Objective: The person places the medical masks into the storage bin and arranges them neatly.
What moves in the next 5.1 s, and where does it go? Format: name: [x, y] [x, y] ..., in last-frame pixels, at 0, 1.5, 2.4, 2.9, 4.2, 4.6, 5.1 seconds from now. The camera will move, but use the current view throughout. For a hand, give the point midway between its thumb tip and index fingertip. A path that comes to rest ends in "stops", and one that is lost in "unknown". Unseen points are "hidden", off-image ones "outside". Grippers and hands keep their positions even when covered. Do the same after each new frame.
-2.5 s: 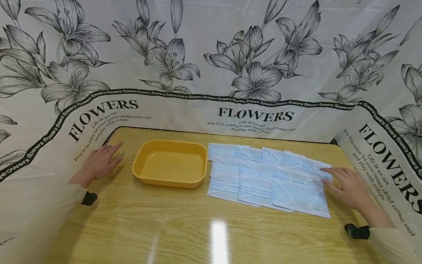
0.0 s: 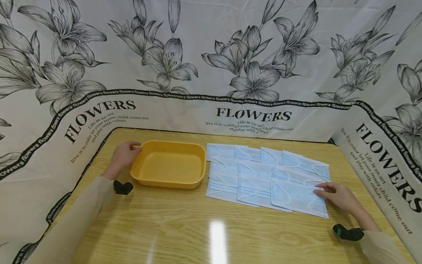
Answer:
light blue medical mask: [299, 197] [300, 191] [299, 183] [293, 179] [266, 167] [258, 165] [251, 164]
right hand: [320, 188] [324, 179] [325, 172] [321, 168] [294, 156] [284, 154] [277, 152]

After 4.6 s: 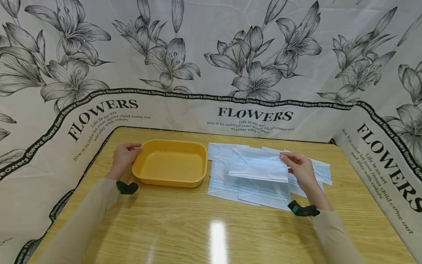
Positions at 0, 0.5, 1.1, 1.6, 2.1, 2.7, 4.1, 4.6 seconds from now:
light blue medical mask: [259, 164] [252, 163] [236, 161] [223, 160] [212, 159] [202, 156] [181, 157] [174, 159]
right hand: [285, 153] [278, 152] [264, 150] [251, 150] [240, 149] [231, 148] [208, 146] [201, 147]

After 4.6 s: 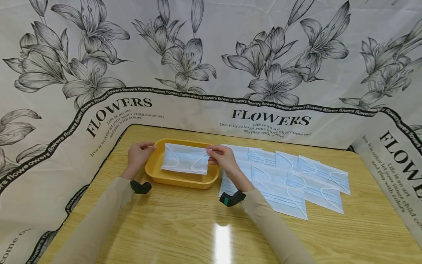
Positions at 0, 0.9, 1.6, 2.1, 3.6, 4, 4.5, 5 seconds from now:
right hand: [213, 149] [207, 151] [205, 151] [204, 153] [214, 154] [222, 156] [232, 162] [245, 168]

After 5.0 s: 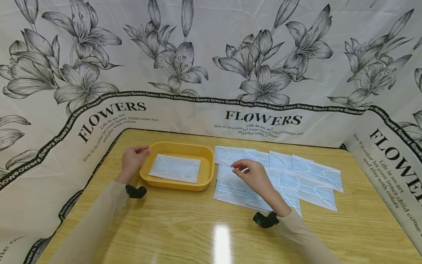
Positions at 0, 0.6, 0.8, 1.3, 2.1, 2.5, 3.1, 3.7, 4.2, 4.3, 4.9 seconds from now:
right hand: [238, 168] [254, 175] [260, 177] [275, 181] [299, 184] [310, 184] [323, 182] [330, 182] stops

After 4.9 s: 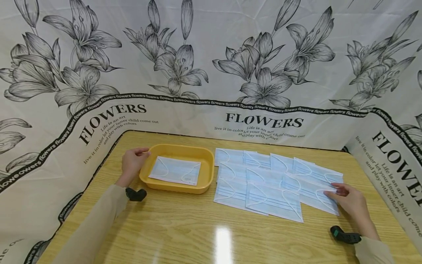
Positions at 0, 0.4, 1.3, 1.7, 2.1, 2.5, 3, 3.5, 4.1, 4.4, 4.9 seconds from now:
light blue medical mask: [310, 194] [310, 193] [315, 192] [318, 191] [322, 189] [326, 184] [327, 177] [317, 172] [301, 167] [291, 167] [277, 166]
right hand: [334, 187] [337, 188] [347, 185] [351, 184] [354, 182] [360, 177] [366, 169] [354, 163] [335, 160] [325, 159] [311, 158]

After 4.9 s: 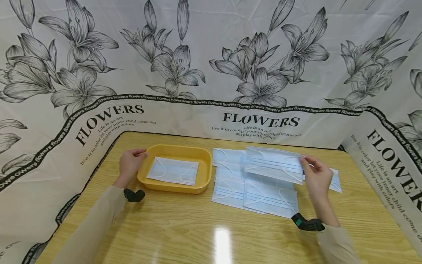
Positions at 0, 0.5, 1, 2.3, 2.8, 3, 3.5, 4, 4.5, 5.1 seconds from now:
light blue medical mask: [274, 164] [264, 163] [256, 159] [227, 158] [214, 158] [209, 158] [200, 160] [193, 161] [187, 161] [181, 162]
right hand: [307, 156] [295, 153] [288, 149] [257, 147] [244, 147] [240, 147] [230, 149] [223, 150] [217, 151] [210, 152]

